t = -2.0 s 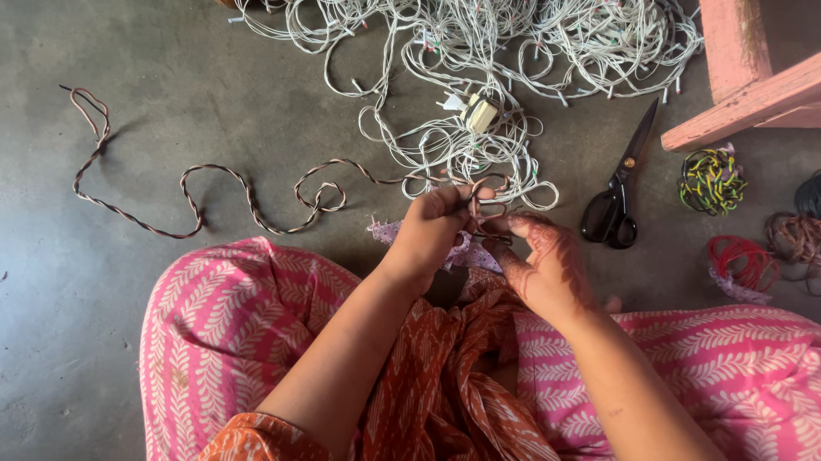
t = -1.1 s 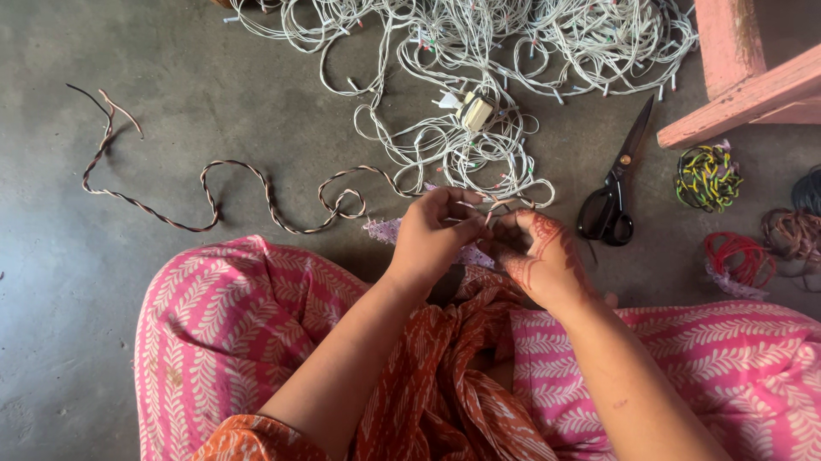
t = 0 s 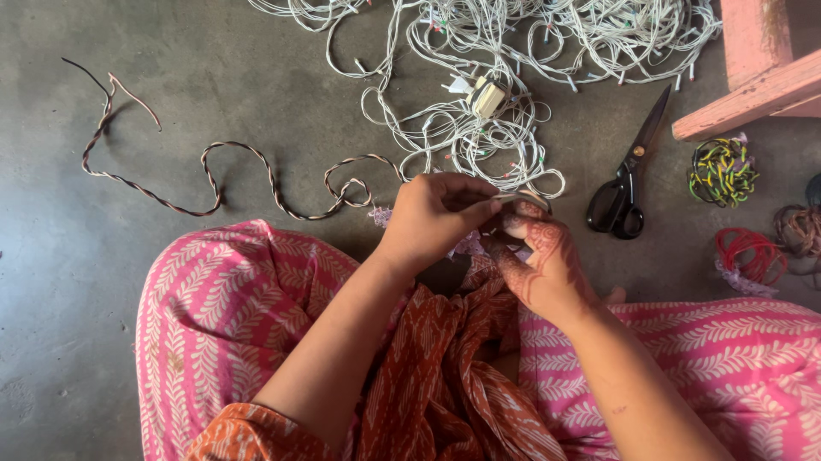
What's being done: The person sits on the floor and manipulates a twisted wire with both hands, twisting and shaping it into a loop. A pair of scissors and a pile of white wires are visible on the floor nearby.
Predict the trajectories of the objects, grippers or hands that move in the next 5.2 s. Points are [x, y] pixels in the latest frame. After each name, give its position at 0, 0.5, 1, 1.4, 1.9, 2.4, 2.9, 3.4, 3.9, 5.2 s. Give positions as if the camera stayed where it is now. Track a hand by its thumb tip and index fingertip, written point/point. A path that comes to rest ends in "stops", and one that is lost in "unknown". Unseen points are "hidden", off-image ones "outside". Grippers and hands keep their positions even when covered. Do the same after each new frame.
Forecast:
twisted black and pink wire: [346, 202] [347, 204] [353, 206] [371, 199] [381, 200] [375, 206] [378, 204] [381, 207] [366, 186] [376, 189]
left hand: [489, 209]/[490, 195] [468, 213]/[488, 185] [488, 198]/[494, 176] [496, 190]/[511, 184] [499, 193]/[514, 191] [503, 201]/[514, 193] [503, 204]/[508, 185] [505, 217]/[510, 192] [484, 198]/[479, 191] [488, 219]/[483, 183]
right hand: [494, 248]/[486, 231] [498, 239]/[494, 217] [513, 228]/[512, 201] [505, 235]/[498, 202] [513, 228]/[506, 197] [530, 221]/[523, 201] [525, 212]/[521, 196] [527, 205]/[522, 189] [510, 227]/[505, 198] [523, 203]/[519, 195]

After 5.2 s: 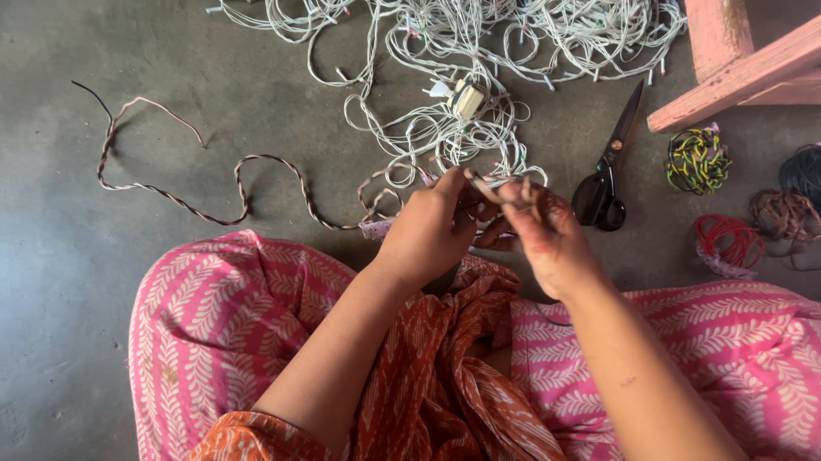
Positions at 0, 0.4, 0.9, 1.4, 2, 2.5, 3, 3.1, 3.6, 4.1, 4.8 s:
twisted black and pink wire: [362, 195] [368, 187] [386, 182] [384, 184] [382, 180] [385, 178] [386, 184] stops
left hand: [472, 218]/[465, 184] [462, 231]/[475, 217] [494, 243]/[512, 219] [493, 239]/[511, 225] [493, 199]/[508, 221] [481, 191]/[489, 201] [490, 211]/[504, 226] [495, 207]/[501, 198] [498, 220]/[507, 197] [480, 233]/[506, 213] [490, 205]/[471, 216]
right hand: [505, 202]/[502, 194] [607, 164]/[558, 172] [560, 186]/[525, 202] [513, 231]/[509, 221] [531, 201]/[504, 226] [517, 205]/[524, 190] [523, 203]/[507, 191] [521, 203]/[513, 192] [538, 209]/[541, 185] [521, 232]/[517, 207] [510, 236]/[502, 215]

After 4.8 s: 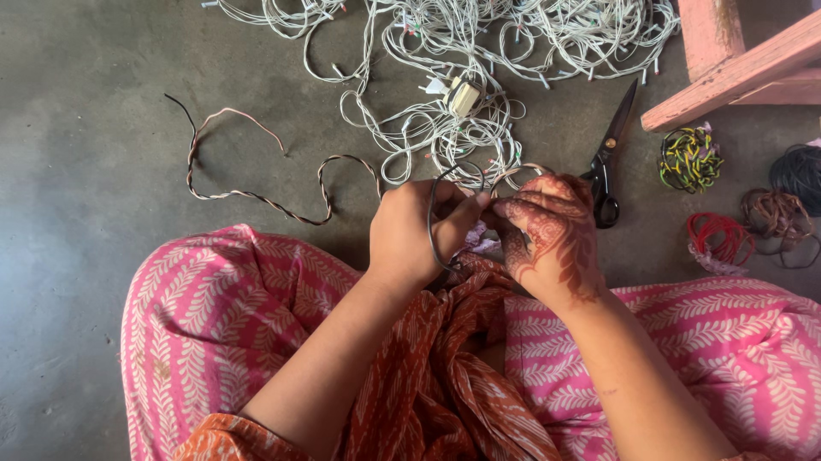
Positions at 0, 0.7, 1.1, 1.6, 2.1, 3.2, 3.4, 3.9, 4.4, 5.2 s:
twisted black and pink wire: [377, 179] [378, 181] [374, 170] [376, 172] [374, 174] [378, 177] [373, 174] [377, 178] [378, 179] [475, 190]
left hand: [486, 198]/[468, 210] [500, 221]/[487, 217] [445, 194]/[467, 171] [437, 231]/[455, 224] [449, 227]/[491, 152] [446, 245]/[456, 194] [476, 237]/[483, 162] [481, 227]/[472, 227] [469, 228]/[474, 214] [456, 189]/[464, 176]
right hand: [506, 231]/[499, 209] [505, 229]/[502, 215] [493, 225]/[486, 211] [511, 230]/[498, 215] [515, 226]/[499, 217] [512, 230]/[494, 220] [514, 224]/[507, 206] [510, 221]/[504, 206] [510, 218]/[503, 200] [516, 211]/[511, 197]

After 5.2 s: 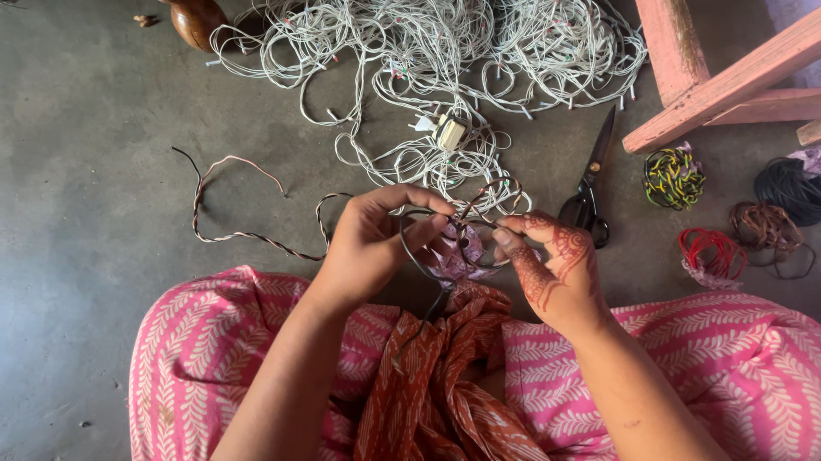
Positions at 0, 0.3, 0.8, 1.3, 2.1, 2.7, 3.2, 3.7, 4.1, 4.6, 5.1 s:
twisted black and pink wire: [459, 223] [454, 226] [468, 229] [465, 236] [466, 233] [474, 252] [467, 271] [493, 240] [492, 242] [489, 241] [482, 243]
left hand: [440, 223]/[447, 210] [439, 228]/[446, 220] [463, 253]/[462, 220] [466, 244]/[462, 221] [458, 253]/[466, 227] [466, 267]/[466, 245] [463, 244]/[474, 235] [465, 237]/[487, 239] [483, 291]/[486, 293] [458, 245]/[473, 231] [443, 242]/[491, 203]
right hand: [500, 240]/[495, 226] [492, 247]/[486, 235] [496, 243]/[484, 234] [479, 257]/[467, 246] [476, 261]/[458, 247] [476, 279]/[469, 266] [486, 299]/[475, 290] [557, 250]/[546, 235] [560, 232]/[546, 220] [515, 246]/[502, 233] [505, 261]/[493, 249]

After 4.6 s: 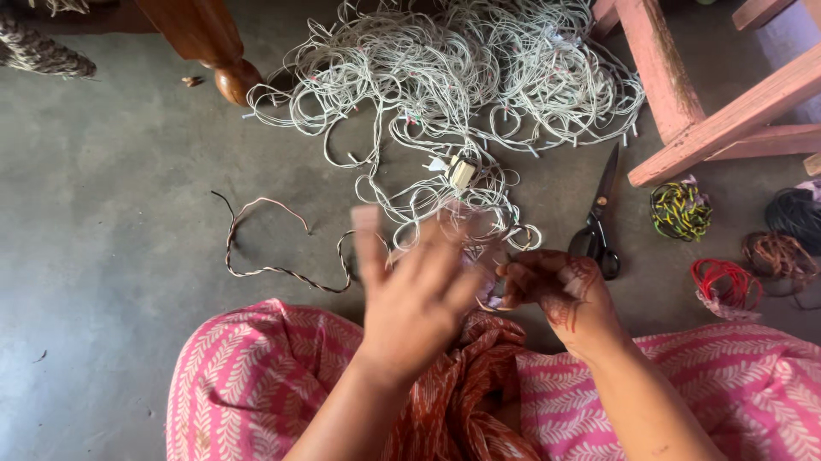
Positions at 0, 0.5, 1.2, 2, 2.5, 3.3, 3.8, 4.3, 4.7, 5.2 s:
twisted black and pink wire: [494, 271] [488, 273] [492, 268] [486, 269] [486, 275] [467, 259] [467, 265] [463, 267] [473, 263] [453, 274]
left hand: [464, 274]/[477, 260] [450, 271]/[493, 236] [470, 282]/[485, 257] [465, 292]/[491, 246] [477, 310]/[496, 254] [414, 233]/[446, 234] [331, 209]/[406, 196] [409, 260]/[342, 171] [402, 294]/[395, 192] [428, 267]/[338, 181]
right hand: [520, 276]/[507, 265] [511, 291]/[499, 280] [498, 296]/[487, 291] [514, 288]/[505, 279] [514, 280]/[504, 269] [500, 288]/[497, 276] [505, 297]/[499, 285] [507, 295]/[502, 280] [529, 287]/[525, 271] [483, 288]/[471, 285]

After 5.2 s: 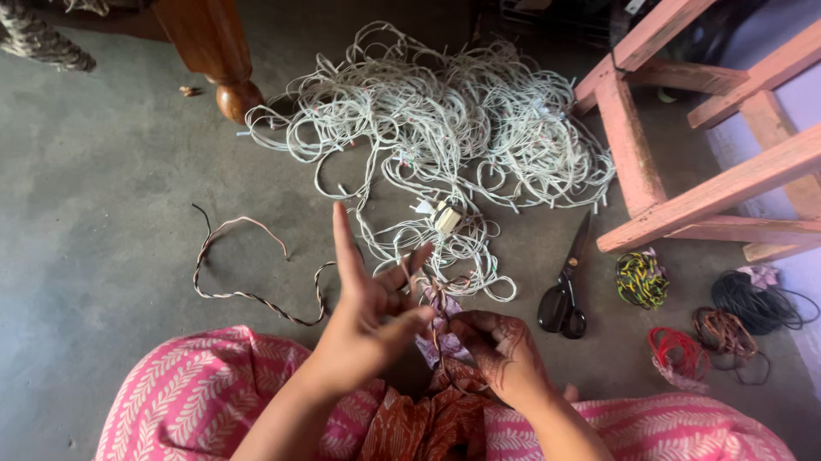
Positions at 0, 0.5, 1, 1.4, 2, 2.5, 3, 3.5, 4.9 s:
twisted black and pink wire: [434, 314] [456, 303] [466, 338] [458, 328] [434, 299] [431, 284] [437, 297] [453, 287] [431, 322]
left hand: [418, 305]/[339, 213] [437, 306]/[407, 219] [453, 354]/[446, 312] [427, 323]/[417, 323] [379, 316]/[395, 228] [421, 295]/[421, 270] [414, 270]/[414, 258] [427, 306]/[442, 285] [420, 327]/[441, 295]
right hand: [456, 331]/[445, 326] [501, 322]/[495, 310] [512, 333]/[504, 320] [500, 345]/[496, 333] [451, 327]/[447, 319] [465, 317]/[479, 273] [451, 319]/[451, 291] [461, 317]/[458, 296] [455, 324]/[449, 308]

